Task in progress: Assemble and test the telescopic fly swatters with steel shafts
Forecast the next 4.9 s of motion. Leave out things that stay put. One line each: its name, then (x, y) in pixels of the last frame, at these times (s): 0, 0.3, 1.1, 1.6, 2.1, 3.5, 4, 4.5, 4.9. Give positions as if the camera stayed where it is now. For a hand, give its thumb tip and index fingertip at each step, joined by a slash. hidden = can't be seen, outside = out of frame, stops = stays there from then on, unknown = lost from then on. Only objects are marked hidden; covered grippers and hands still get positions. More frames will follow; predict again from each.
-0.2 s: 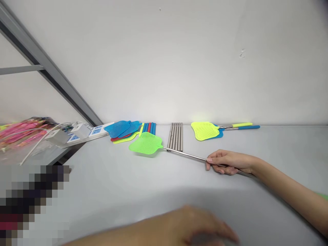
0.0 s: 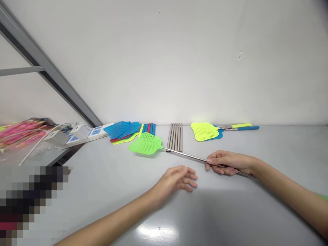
green fly swatter with telescopic steel shaft: (197, 159) (197, 159) (193, 171) (195, 173) (196, 161) (199, 161) stops
left hand: (187, 168)/(197, 174) (172, 150)/(178, 150) (160, 149)/(155, 160) (164, 150)/(159, 163) (157, 147)/(160, 154) (164, 151)/(174, 148) (166, 153)/(177, 153) (165, 152)/(175, 155) (166, 153)/(174, 157)
right hand: (210, 162)/(209, 171) (210, 162)/(210, 172) (203, 175)/(214, 183) (207, 178)/(216, 182) (211, 163)/(213, 172) (216, 164)/(227, 169) (216, 165)/(228, 169) (213, 162)/(222, 175) (217, 168)/(221, 173)

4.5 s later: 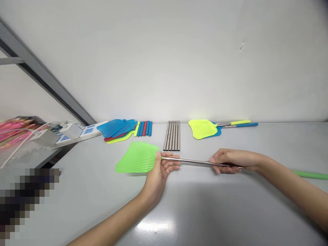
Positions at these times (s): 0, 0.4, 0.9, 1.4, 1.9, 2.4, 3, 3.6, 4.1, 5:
green fly swatter with telescopic steel shaft: (197, 161) (197, 161) (197, 160) (197, 161) (198, 165) (199, 167) (198, 165) (201, 168) (202, 168) (193, 158)
left hand: (161, 152)/(172, 155) (162, 152)/(170, 157) (163, 152)/(167, 157) (163, 152)/(166, 149) (163, 154)/(173, 153) (165, 153)/(177, 154) (165, 152)/(174, 151) (170, 156)/(181, 152) (174, 157)/(183, 158) (160, 149)/(166, 147)
right hand: (211, 161)/(221, 175) (216, 168)/(219, 173) (214, 164)/(215, 171) (212, 164)/(219, 173) (211, 169)/(223, 176) (210, 169)/(221, 179) (208, 174)/(212, 175) (205, 169)/(215, 181) (207, 168)/(214, 183) (215, 163)/(220, 168)

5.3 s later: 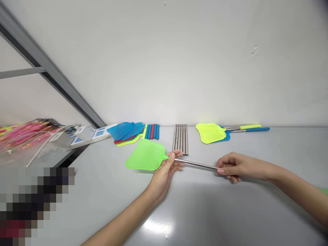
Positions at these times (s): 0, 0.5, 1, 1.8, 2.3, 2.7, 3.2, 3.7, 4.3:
left hand: (174, 155)/(181, 151) (178, 158)/(191, 162) (181, 162)/(189, 164) (183, 162)/(185, 165) stops
right hand: (221, 174)/(225, 178) (212, 173)/(212, 182) (211, 172)/(211, 181) (215, 169)/(213, 179) stops

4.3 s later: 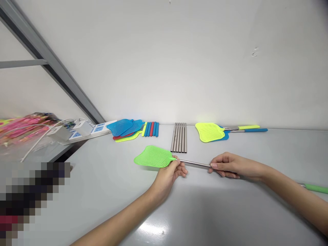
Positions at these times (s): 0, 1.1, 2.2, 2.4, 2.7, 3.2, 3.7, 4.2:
left hand: (181, 160)/(181, 162) (181, 159)/(181, 163) (180, 158)/(181, 164) (179, 155)/(183, 163) (179, 155)/(181, 162) (179, 157)/(181, 164) (173, 153)/(177, 159) (163, 149)/(167, 150)
right hand: (214, 166)/(211, 175) (214, 166)/(212, 175) (214, 166)/(212, 176) (214, 166)/(212, 175) (213, 167)/(212, 176) (214, 168)/(216, 180) (214, 166)/(215, 178) (220, 166)/(224, 176)

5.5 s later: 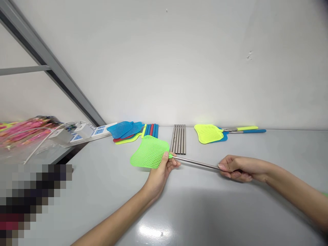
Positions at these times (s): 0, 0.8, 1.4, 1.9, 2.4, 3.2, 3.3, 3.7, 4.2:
left hand: (168, 153)/(175, 155) (169, 153)/(178, 157) (168, 153)/(176, 156) (161, 151)/(167, 154) (163, 151)/(169, 153) (163, 152)/(169, 154) (163, 152)/(169, 154) stops
right hand: (219, 169)/(231, 176) (216, 166)/(224, 178) (215, 165)/(218, 179) (220, 169)/(221, 176) stops

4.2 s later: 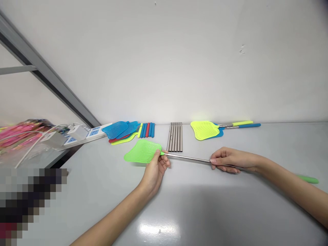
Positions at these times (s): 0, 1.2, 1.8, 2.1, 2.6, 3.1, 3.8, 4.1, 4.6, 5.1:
left hand: (161, 150)/(166, 152) (162, 152)/(169, 155) (163, 154)/(171, 157) (161, 152)/(169, 156) (163, 151)/(169, 156) (169, 155)/(170, 160) (169, 155)/(171, 157) stops
right hand: (213, 162)/(216, 170) (215, 167)/(225, 174) (215, 169)/(226, 176) (212, 167)/(219, 178) (209, 164)/(213, 180) (209, 163)/(213, 180) (209, 163)/(212, 179) stops

